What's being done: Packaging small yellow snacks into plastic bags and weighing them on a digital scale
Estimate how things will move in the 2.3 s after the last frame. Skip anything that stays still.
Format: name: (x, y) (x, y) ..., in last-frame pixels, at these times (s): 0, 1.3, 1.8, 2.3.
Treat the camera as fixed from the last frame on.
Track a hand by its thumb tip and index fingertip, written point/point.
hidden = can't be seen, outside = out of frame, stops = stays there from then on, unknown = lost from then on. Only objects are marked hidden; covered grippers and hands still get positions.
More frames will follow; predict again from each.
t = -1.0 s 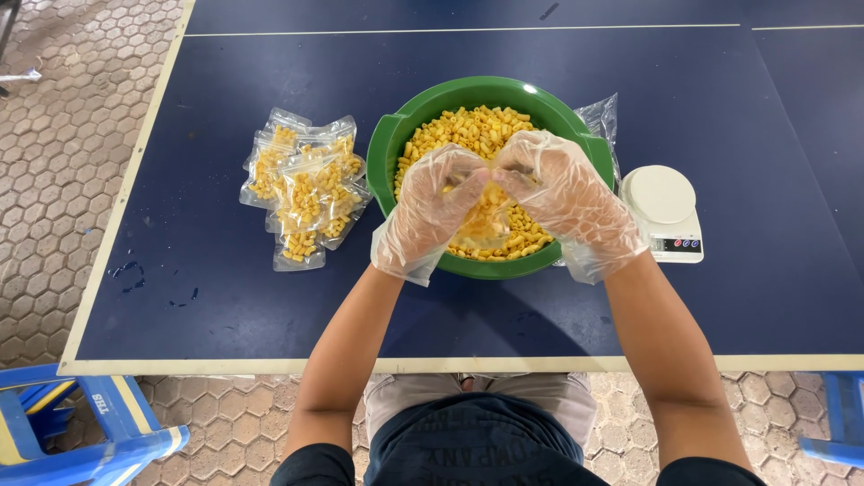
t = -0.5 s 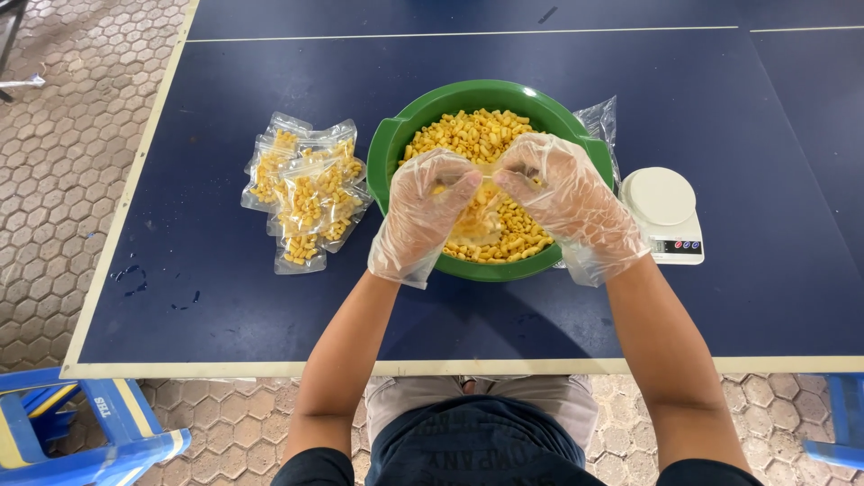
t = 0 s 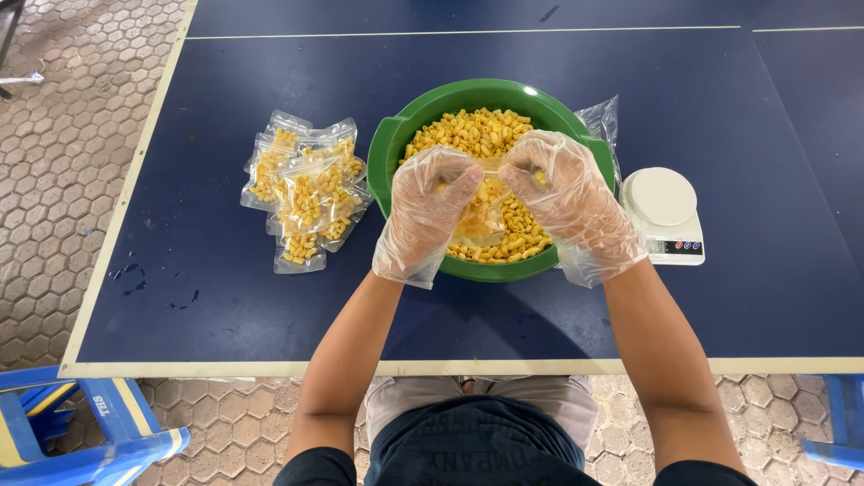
small clear bag of yellow snacks: (483, 211) (368, 168) (310, 184) (345, 295)
left hand: (481, 168)/(477, 174) (414, 179)/(358, 100) (332, 181)/(281, 169) (369, 183)/(321, 150)
right hand: (500, 168)/(509, 178) (529, 157)/(523, 148) (629, 184)/(636, 168) (612, 201)/(604, 191)

